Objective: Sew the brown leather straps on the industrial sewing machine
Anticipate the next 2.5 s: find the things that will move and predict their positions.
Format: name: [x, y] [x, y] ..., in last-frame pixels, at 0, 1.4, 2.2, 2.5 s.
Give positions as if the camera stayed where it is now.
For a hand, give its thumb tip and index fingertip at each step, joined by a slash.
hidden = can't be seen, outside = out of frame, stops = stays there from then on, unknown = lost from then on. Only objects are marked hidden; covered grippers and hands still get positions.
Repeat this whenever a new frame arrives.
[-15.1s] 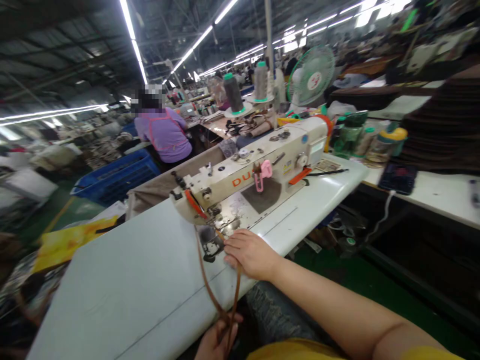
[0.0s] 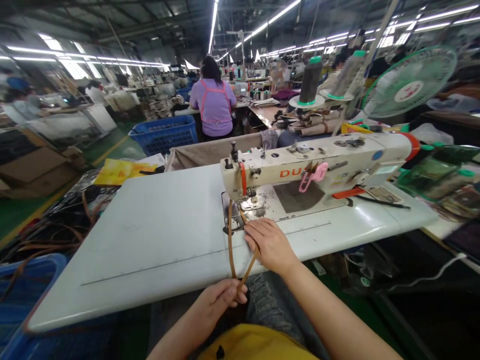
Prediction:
brown leather strap: [246, 275] [254, 252] [257, 241] [246, 244]
left hand: [237, 286]/[247, 296] [246, 229]/[249, 221] [256, 223]/[255, 221] [256, 224]/[256, 223]
right hand: [246, 236]/[242, 228] [253, 234]/[251, 228] [269, 219]/[263, 220] [273, 206]/[264, 215]

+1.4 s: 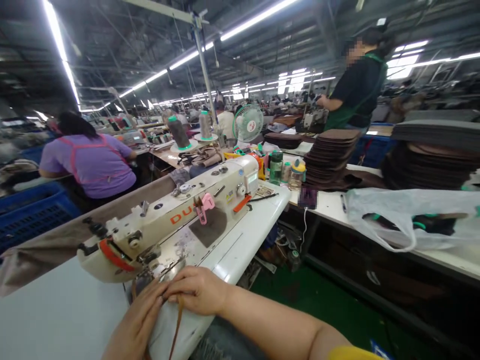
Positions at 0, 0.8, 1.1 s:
brown leather strap: [178, 322] [175, 307] [161, 324]
left hand: [159, 300]/[167, 285] [169, 285]/[175, 278] [171, 284]/[177, 281]
right hand: [166, 303]/[164, 296] [175, 273]/[172, 277] [177, 255]/[175, 269]

